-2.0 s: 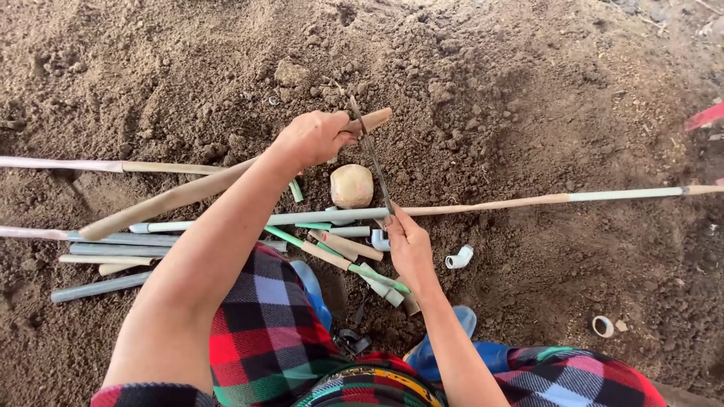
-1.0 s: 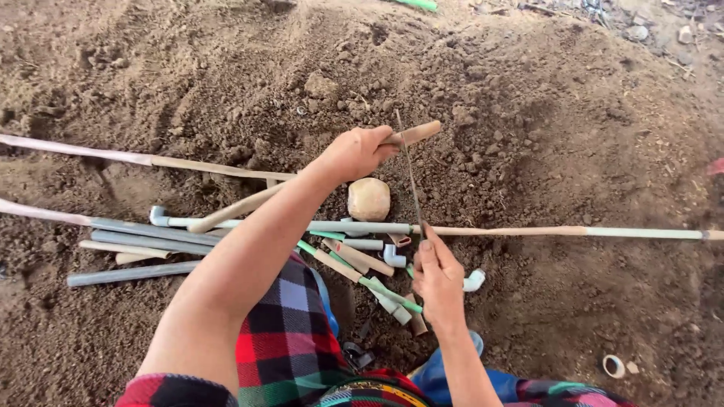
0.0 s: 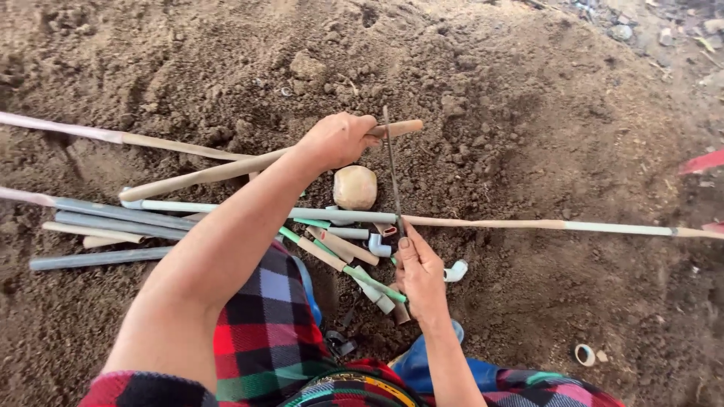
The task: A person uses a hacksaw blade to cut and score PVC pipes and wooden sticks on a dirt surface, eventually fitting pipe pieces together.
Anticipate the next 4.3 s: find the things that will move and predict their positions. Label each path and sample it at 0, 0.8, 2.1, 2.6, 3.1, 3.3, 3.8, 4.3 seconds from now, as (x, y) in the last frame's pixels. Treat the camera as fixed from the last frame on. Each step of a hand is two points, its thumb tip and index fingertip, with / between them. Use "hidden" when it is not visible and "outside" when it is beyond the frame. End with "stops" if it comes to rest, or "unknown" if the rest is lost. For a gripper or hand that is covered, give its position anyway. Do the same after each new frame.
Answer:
tan flexible hose piece: (269, 161) (253, 171) (266, 168) (257, 183) (242, 173) (253, 174) (261, 156) (260, 161)
hacksaw blade: (394, 175) (396, 173) (403, 159) (405, 167) (391, 160) (392, 155) (398, 165) (389, 172)
left hand: (377, 144)/(364, 140) (379, 151)/(362, 145) (387, 159)/(376, 157) (386, 155)/(379, 165) (373, 152)/(362, 154) (379, 150)/(364, 150) (376, 146)/(358, 145) (373, 148)/(358, 146)
right hand: (405, 240)/(402, 221) (407, 231)/(400, 217) (413, 227)/(410, 212) (407, 211)/(407, 195) (404, 223)/(403, 211) (405, 217)/(401, 205) (412, 236)/(407, 219) (402, 239)/(399, 220)

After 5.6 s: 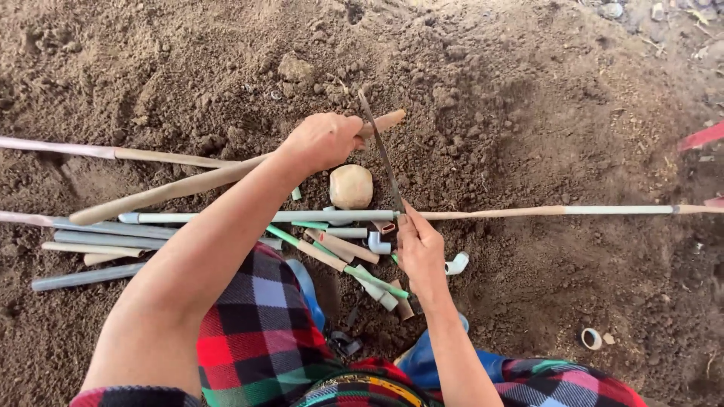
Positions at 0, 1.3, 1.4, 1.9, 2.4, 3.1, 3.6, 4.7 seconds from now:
tan flexible hose piece: (240, 172) (276, 170) (280, 173) (237, 171) (351, 116) (253, 167) (250, 170) (267, 171)
hacksaw blade: (382, 154) (410, 126) (409, 126) (382, 165) (401, 197) (384, 170) (385, 170) (392, 130)
left hand: (361, 142)/(346, 141) (398, 176)/(386, 182) (395, 171)/(387, 170) (358, 137)/(341, 139) (360, 130)/(362, 132) (367, 140)/(349, 139) (368, 142)/(347, 142) (383, 152)/(375, 158)
right hand: (405, 218)/(401, 204) (411, 206)/(415, 188) (410, 208)/(416, 189) (402, 229)/(401, 216) (412, 230)/(406, 214) (404, 237)/(398, 219) (406, 239)/(400, 221) (400, 202)/(402, 187)

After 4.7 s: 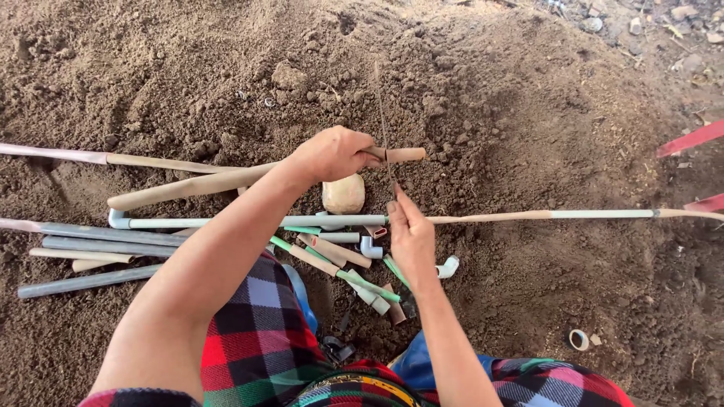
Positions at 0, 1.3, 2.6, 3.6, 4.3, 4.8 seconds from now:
tan flexible hose piece: (262, 173) (227, 178) (245, 172) (216, 191) (273, 221) (277, 219)
hacksaw blade: (385, 133) (376, 167) (378, 176) (426, 131) (351, 191) (352, 194)
left hand: (376, 154)/(368, 161) (345, 135)/(337, 145) (358, 146)/(340, 144) (324, 168)/(317, 168) (339, 191)/(334, 195) (344, 194)/(337, 193)
right hand: (392, 202)/(394, 189) (403, 228)/(397, 216) (398, 239)/(395, 224) (428, 204)/(426, 193) (366, 223)/(367, 220) (368, 228)/(369, 222)

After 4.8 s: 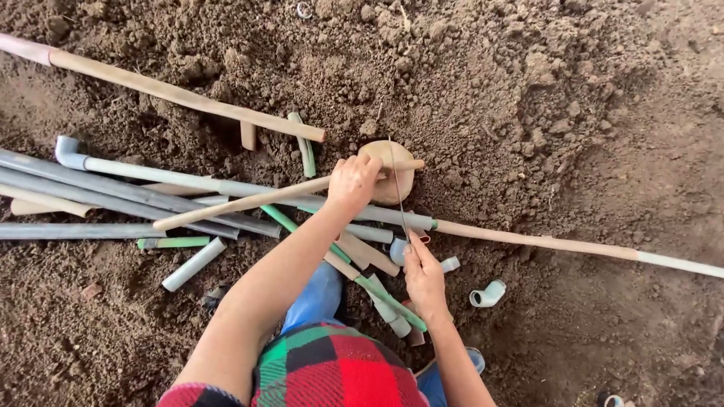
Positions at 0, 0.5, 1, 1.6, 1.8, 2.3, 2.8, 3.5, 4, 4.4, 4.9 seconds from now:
hacksaw blade: (398, 190) (394, 168) (395, 176) (396, 190) (394, 182) (395, 183) (390, 178) (392, 179) (391, 178) (395, 190) (388, 163)
left hand: (382, 176)/(374, 172) (381, 175)/(372, 172) (373, 193)/(373, 175) (371, 172)/(378, 167) (368, 178)/(377, 167) (376, 176)/(375, 171) (374, 175)/(373, 154) (385, 179)/(378, 153) (385, 171)/(376, 151) (394, 210)/(377, 154) (393, 209)/(377, 154)
right hand: (411, 246)/(411, 232) (401, 220)/(405, 208) (405, 234)/(410, 218) (400, 239)/(405, 221) (400, 240)/(407, 224) (406, 235)/(411, 221) (404, 236)/(405, 221) (404, 234)/(408, 217) (404, 233)/(406, 216) (408, 242)/(411, 225) (399, 218)/(403, 201)

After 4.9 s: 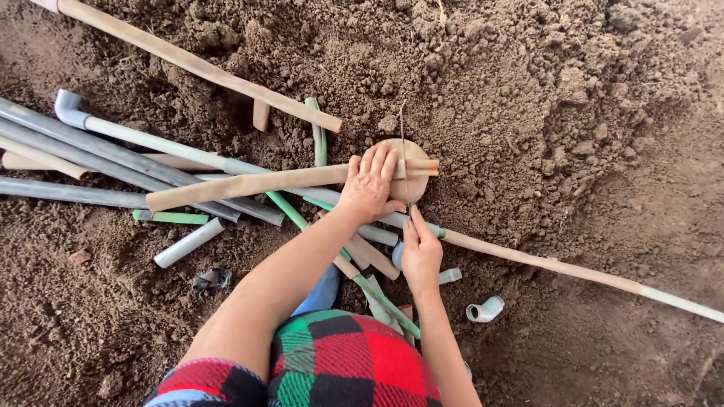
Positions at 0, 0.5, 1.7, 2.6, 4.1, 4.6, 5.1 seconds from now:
tan flexible hose piece: (292, 179) (293, 179) (289, 179) (291, 178) (288, 178) (286, 175) (396, 146)
hacksaw blade: (405, 164) (406, 172) (406, 164) (405, 162) (405, 198) (437, 180) (467, 183)
left hand: (403, 211)/(394, 152) (403, 212)/(394, 153) (401, 210)/(390, 149) (401, 212)/(391, 150) (400, 210)/(390, 151) (402, 209)/(388, 149) (395, 162)/(385, 149)
right hand: (409, 223)/(415, 205) (411, 231)/(417, 215) (409, 218)/(414, 204) (408, 217)/(414, 201) (406, 253)/(413, 236) (444, 244)/(443, 230) (464, 276)/(459, 247)

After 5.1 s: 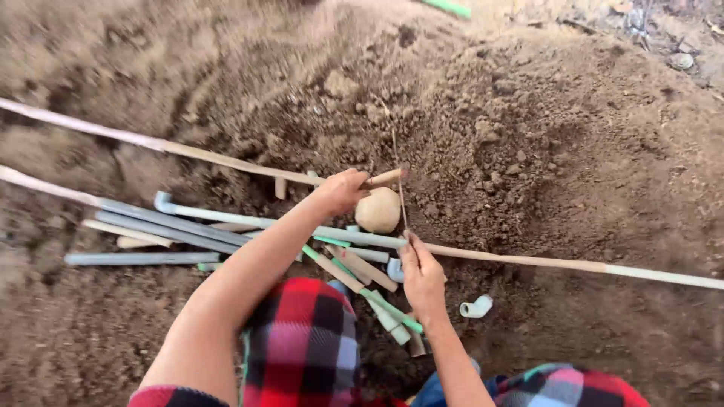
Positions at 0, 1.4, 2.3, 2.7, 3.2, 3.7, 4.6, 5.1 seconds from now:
tan flexible hose piece: (369, 183) (257, 209) (230, 251) (360, 138) (256, 214) (260, 213) (264, 217) (215, 212)
hacksaw blade: (400, 187) (407, 227) (416, 212) (404, 258) (427, 214) (411, 223) (413, 208) hidden
left hand: (369, 194)/(362, 186) (379, 185)/(361, 186) (405, 221)/(382, 215) (352, 163)/(337, 174) (389, 181)/(379, 187) (394, 187)/(379, 196) (402, 201)/(379, 197) (351, 163)/(345, 163)
right hand: (407, 246)/(408, 234) (414, 288)/(412, 258) (429, 285)/(429, 256) (404, 288)/(404, 261) (432, 307)/(434, 271) (421, 297)/(422, 266) (422, 293)/(422, 260) (406, 297)/(410, 269)

